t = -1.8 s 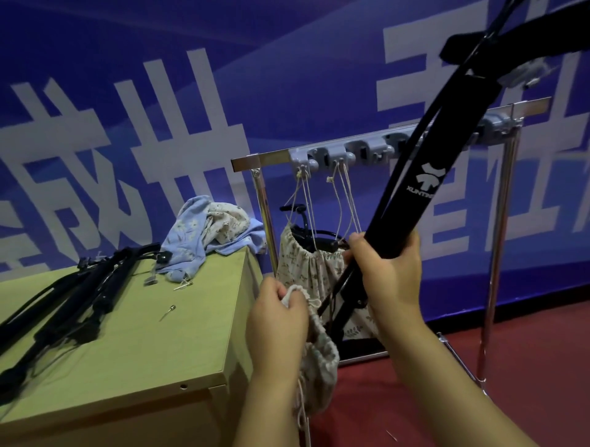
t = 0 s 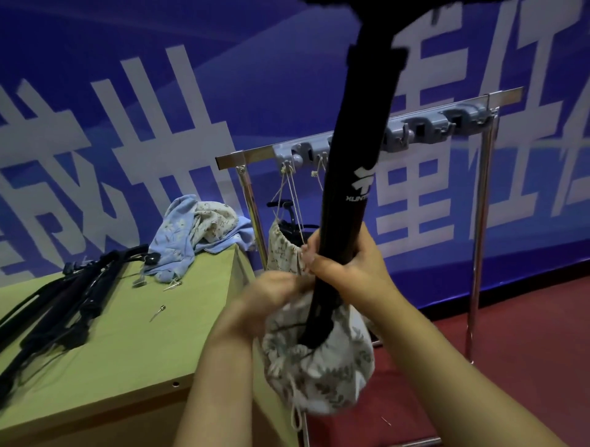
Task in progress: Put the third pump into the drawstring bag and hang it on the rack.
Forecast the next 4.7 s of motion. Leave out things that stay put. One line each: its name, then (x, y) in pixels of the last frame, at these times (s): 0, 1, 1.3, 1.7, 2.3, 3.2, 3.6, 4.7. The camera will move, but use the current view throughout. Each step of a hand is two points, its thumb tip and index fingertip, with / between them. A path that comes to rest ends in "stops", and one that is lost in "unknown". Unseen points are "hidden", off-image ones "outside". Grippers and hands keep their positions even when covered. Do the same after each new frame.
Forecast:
black bicycle pump with white logo: (355, 184) (355, 265) (332, 282) (313, 275) (324, 264) (331, 240) (329, 227) (364, 250)
white leaf-print drawstring bag: (321, 358) (337, 355) (339, 360) (339, 376) (329, 358) (341, 319) (338, 314) (387, 306)
left hand: (327, 279)/(323, 291) (307, 329)/(315, 313) (301, 301)/(292, 274) (267, 274)/(265, 277) (247, 274)/(259, 274) (191, 267)/(203, 272) (181, 243)/(192, 246) (375, 171)/(378, 162)
right hand: (298, 254)/(315, 230) (317, 299)/(338, 291) (316, 300)/(328, 270) (351, 282)/(342, 272) (361, 242)/(377, 260) (434, 202)/(430, 200) (453, 185)/(441, 182) (383, 165)/(378, 173)

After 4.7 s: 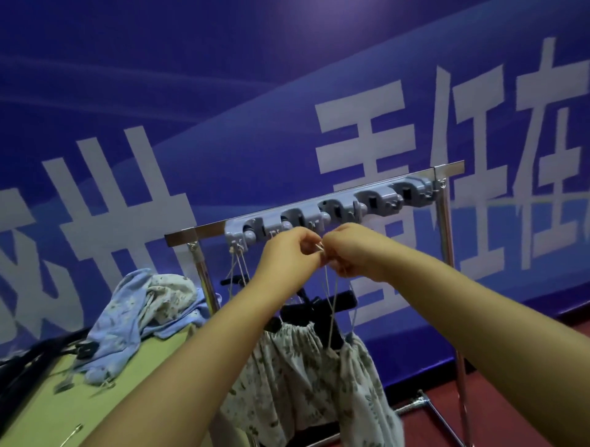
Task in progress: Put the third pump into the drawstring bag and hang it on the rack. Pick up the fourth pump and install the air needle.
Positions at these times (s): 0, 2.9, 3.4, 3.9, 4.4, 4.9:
black bicycle pump with white logo: (328, 329) hidden hidden (330, 313) stops
white leaf-print drawstring bag: (360, 396) (362, 383) stops
black bicycle pump with hose and gray nozzles: (23, 378) (23, 378) (23, 378) (23, 378) outside outside

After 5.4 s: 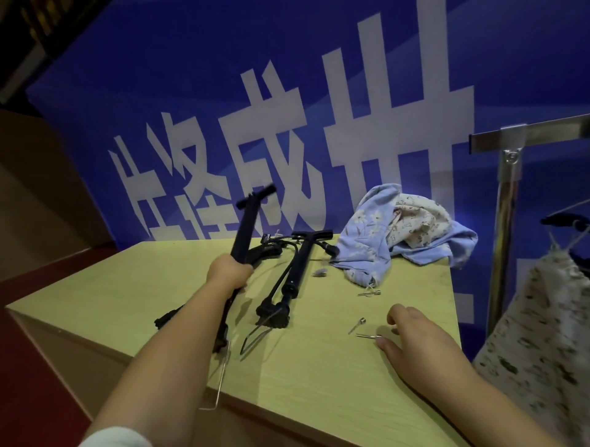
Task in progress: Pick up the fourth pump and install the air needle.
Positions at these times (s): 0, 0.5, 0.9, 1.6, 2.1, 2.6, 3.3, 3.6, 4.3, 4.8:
black bicycle pump with hose and gray nozzles: (235, 267) (191, 201) (223, 154) hidden hidden outside outside outside outside outside
left hand: (250, 271)/(239, 269) (206, 206)/(190, 203) (245, 169)/(238, 160) unknown
right hand: (371, 331)/(381, 317) (370, 330)/(382, 317) (384, 266)/(386, 285) unknown

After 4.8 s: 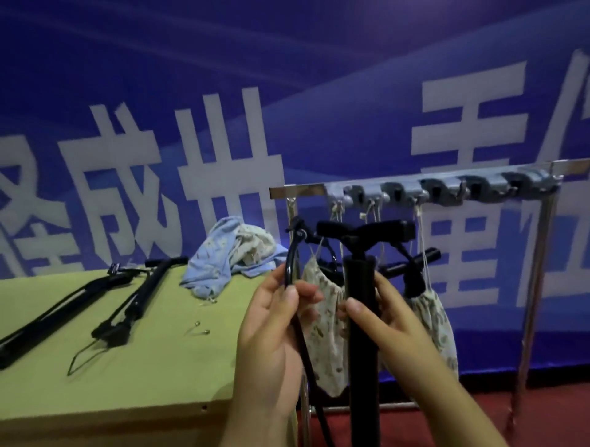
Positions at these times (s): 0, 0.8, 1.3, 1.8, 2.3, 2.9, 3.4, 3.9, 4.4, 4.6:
black bicycle pump with hose and gray nozzles: (363, 355) (363, 353) (357, 363) (359, 357) (352, 352) (371, 394) (395, 445) outside (358, 434) (345, 439)
left hand: (294, 292)/(295, 269) (331, 266)/(322, 248) (339, 284)/(320, 263) (325, 288)/(324, 249) (326, 292)/(327, 253) (362, 292)/(365, 272) (394, 360)/(395, 356) (371, 355)/(372, 352) (327, 324)/(317, 298) (316, 321)/(308, 300)
right hand: (338, 304)/(346, 270) (355, 304)/(344, 283) (328, 347)/(328, 295) (315, 343)/(320, 297) (306, 352)/(309, 304) (321, 330)/(333, 306) (356, 395)/(361, 372) (341, 408)/(349, 383) (339, 430)/(324, 379) (324, 440)/(309, 378)

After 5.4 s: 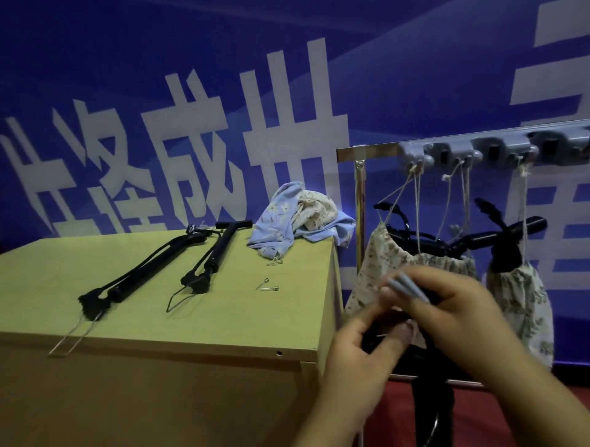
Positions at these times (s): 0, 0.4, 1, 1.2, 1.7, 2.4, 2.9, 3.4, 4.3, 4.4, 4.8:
black bicycle pump with hose and gray nozzles: (431, 406) (406, 400) (405, 416) (414, 422) outside outside outside outside outside outside outside
small metal air needle: (269, 288) (279, 285) (304, 277) (317, 273) (389, 328) (389, 331) (392, 326) (390, 307) (338, 359) (326, 340) (343, 297)
left hand: (411, 327)/(409, 303) (264, 283)/(273, 264) (273, 279)/(286, 264) (315, 262)/(319, 249) (379, 306)/(389, 291) (384, 309)/(402, 300) (397, 303)/(406, 302) (368, 314)/(373, 283) (446, 391)/(443, 400) (444, 391)/(444, 402) (451, 380)/(451, 390)
right hand: (369, 292)/(373, 292) (366, 283)/(365, 296) (368, 295)/(364, 295) (388, 314)/(382, 312) (388, 358)/(397, 341) (380, 357)/(390, 345) (396, 324)/(389, 312) (388, 310)/(397, 311) (397, 383)/(393, 332) (394, 382)/(397, 367) (396, 340)/(404, 336)

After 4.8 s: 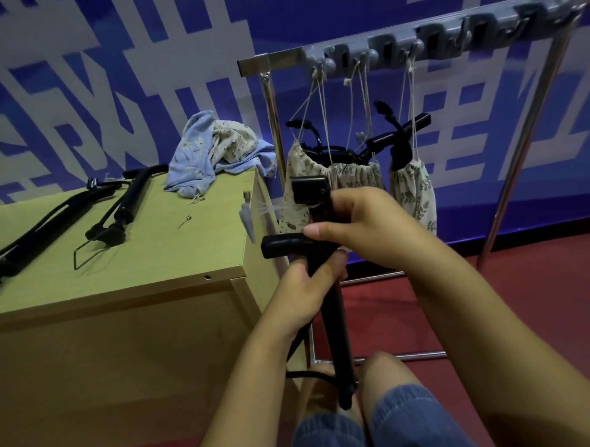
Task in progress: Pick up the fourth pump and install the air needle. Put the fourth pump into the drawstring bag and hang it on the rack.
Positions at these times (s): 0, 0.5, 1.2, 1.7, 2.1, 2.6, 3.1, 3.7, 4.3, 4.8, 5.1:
black bicycle pump with hose and gray nozzles: (332, 312) (340, 322) (337, 296) (324, 233) (327, 216) (316, 172) (298, 176) (296, 181) (357, 144) (418, 192) (436, 204)
small metal air needle: (247, 200) (252, 213) hidden hidden hidden hidden hidden hidden hidden hidden hidden
light blue floral drawstring bag: (192, 156) (192, 156) (192, 156) (192, 156) (192, 156) (192, 156) (194, 151) (133, 123) outside (345, 145) (341, 182)
left hand: (348, 250)/(351, 260) (363, 268)/(360, 281) (377, 229)/(376, 220) (320, 120)/(328, 152) (322, 121)/(332, 150) (251, 166)/(252, 175) (204, 183)/(197, 182) (114, 134)/(111, 131) (138, 17)/(156, 2) (308, 230)/(313, 205) unknown
right hand: (302, 230)/(310, 226) (307, 217)/(307, 213) (314, 191)/(315, 185) (294, 251)/(299, 207) (301, 248)/(306, 185) (288, 186)/(293, 167) (277, 187)/(278, 164) (276, 200)/(279, 180) (330, 132)/(327, 122) (389, 157)/(390, 146) (397, 201)/(396, 179)

